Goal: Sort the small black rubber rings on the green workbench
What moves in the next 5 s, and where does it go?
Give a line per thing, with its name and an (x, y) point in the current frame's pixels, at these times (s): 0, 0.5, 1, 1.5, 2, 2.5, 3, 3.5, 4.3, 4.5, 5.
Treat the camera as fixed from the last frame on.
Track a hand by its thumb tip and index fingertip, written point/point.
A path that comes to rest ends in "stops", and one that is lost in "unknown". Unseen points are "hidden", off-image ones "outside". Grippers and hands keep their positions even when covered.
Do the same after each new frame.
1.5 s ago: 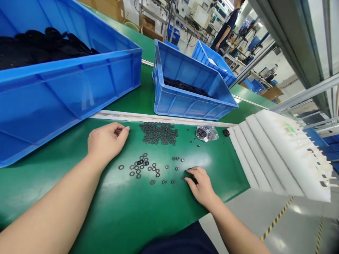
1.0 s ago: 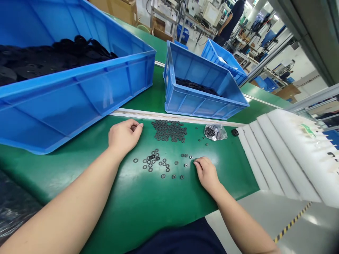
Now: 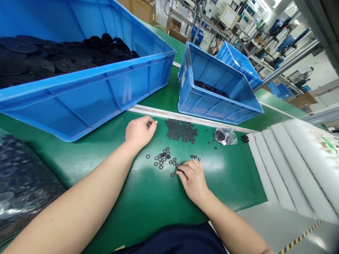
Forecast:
left hand: (156, 123)/(153, 126) (155, 123)/(153, 126) (156, 123)/(153, 126) (164, 131)/(161, 131) (179, 204)/(189, 182) (203, 174)/(201, 151) (201, 142)/(197, 127) (216, 173)/(214, 153) (172, 169)/(172, 159) (180, 167)/(179, 161) (192, 169)/(192, 166)
right hand: (178, 171)/(177, 169) (178, 179)/(174, 171) (176, 166)/(177, 167) (203, 147)/(200, 146) (202, 148)/(200, 147) (210, 153)/(208, 153) (222, 154)/(223, 155) (223, 158)/(221, 159) (208, 147)/(206, 145) (207, 148)/(202, 146) (206, 150)/(203, 149)

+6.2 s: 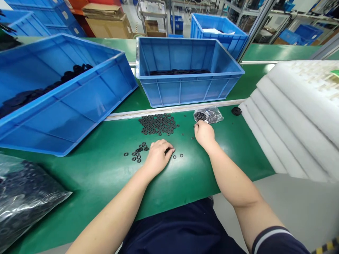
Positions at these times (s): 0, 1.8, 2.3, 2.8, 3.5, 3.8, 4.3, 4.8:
left hand: (173, 150)/(173, 152) (163, 162)/(165, 158) (171, 166)/(169, 159) (171, 167)/(169, 159) (168, 165)/(172, 158) (166, 161)/(168, 155) (165, 160)/(168, 157) (181, 170)/(180, 152)
right hand: (197, 127)/(196, 127) (183, 154)/(186, 158) unknown

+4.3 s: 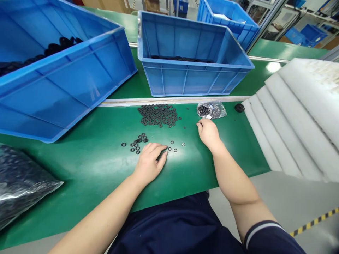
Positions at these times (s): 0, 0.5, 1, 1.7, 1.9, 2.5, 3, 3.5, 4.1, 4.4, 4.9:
left hand: (166, 152)/(169, 149) (181, 163)/(182, 144) (185, 166)/(185, 143) (163, 145)/(165, 137) (164, 145)/(166, 137) (161, 144)/(163, 138) (162, 144)/(163, 138) (162, 145)/(164, 141) (144, 138)/(144, 132) (114, 132)/(113, 127) (118, 131)/(116, 126)
right hand: (199, 124)/(197, 126) (197, 125)/(195, 127) (196, 132)/(195, 130) (175, 151)/(175, 152) (175, 151)/(177, 155) (180, 134)/(179, 134) (171, 143)/(171, 145) (172, 145)/(171, 146) (177, 173)/(177, 150) (172, 172)/(172, 148) (167, 149)/(170, 127)

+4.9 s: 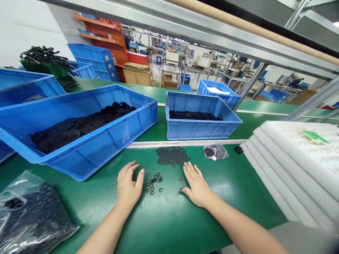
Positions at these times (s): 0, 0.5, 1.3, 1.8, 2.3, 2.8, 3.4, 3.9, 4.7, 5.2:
left hand: (143, 170)/(140, 166) (151, 176)/(146, 163) (179, 203)/(179, 178) (173, 193)/(171, 176) (162, 182)/(160, 179) (167, 192)/(166, 189) (172, 205)/(175, 195) (195, 196)/(196, 186) (180, 187)/(179, 189) (180, 189)/(179, 187)
right hand: (180, 189)/(183, 167) (182, 193)/(184, 174) (210, 156)/(209, 148) (208, 158)/(207, 156) (208, 160)/(206, 157) (205, 161)/(203, 158) (195, 174)/(192, 172) (198, 173)/(194, 171) (199, 174)/(196, 173) (197, 175)/(193, 177)

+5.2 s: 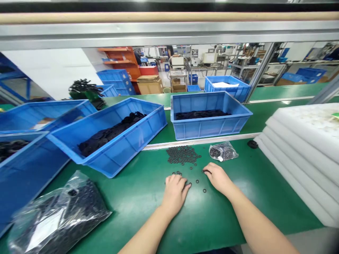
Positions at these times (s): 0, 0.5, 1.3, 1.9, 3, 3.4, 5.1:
left hand: (189, 184)/(188, 183) (183, 190)/(182, 181) (188, 188)/(184, 188) (193, 192)/(188, 188) (183, 187)/(181, 187) (178, 180)/(178, 182) (180, 191)/(174, 191)

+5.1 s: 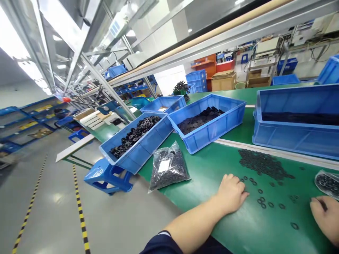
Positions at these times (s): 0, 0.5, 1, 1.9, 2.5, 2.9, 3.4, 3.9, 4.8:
left hand: (250, 197)/(242, 192) (250, 194)/(245, 193) (237, 188)/(237, 189) (241, 186)/(239, 188) (246, 192)/(240, 189) (261, 211)/(261, 208) (287, 219)/(283, 219) unknown

